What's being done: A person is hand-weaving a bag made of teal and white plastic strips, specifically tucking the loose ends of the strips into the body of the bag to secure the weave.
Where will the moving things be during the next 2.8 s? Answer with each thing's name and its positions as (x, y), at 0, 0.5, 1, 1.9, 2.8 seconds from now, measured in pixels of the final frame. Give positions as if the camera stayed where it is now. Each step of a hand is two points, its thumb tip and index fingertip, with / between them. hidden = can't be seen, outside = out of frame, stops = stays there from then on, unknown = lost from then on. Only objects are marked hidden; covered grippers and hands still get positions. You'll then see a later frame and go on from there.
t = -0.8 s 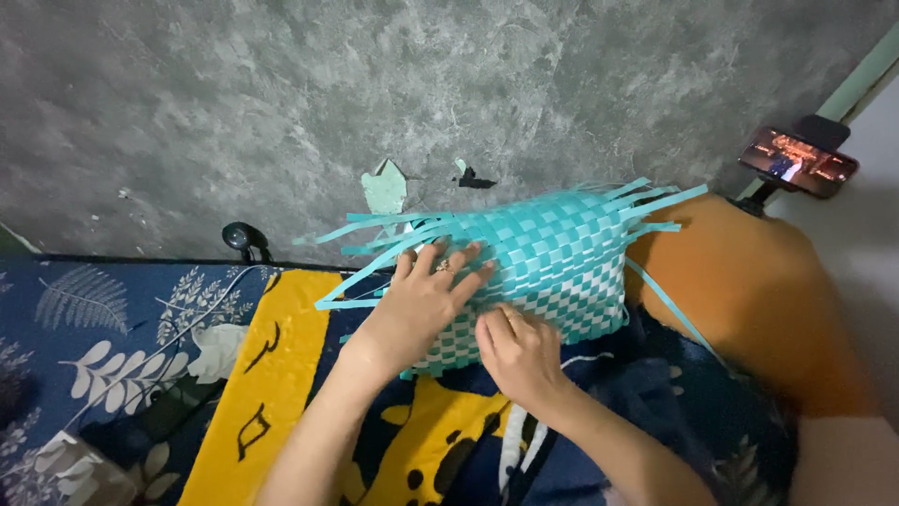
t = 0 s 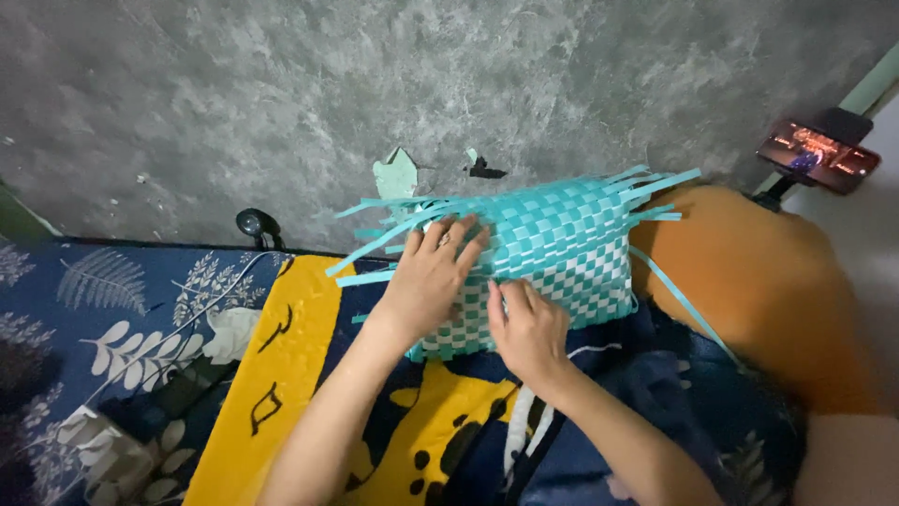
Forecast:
teal and white woven bag: (523, 264) (521, 271) (526, 280) (540, 296) (542, 297)
left hand: (454, 316)/(483, 233) (450, 271)/(475, 256) (450, 296)/(482, 271) (450, 323)/(498, 296) (455, 332)/(495, 290)
right hand: (492, 286)/(501, 298) (486, 302)/(493, 318) (481, 319)/(488, 322) (491, 338)/(505, 354) (507, 340)/(512, 346)

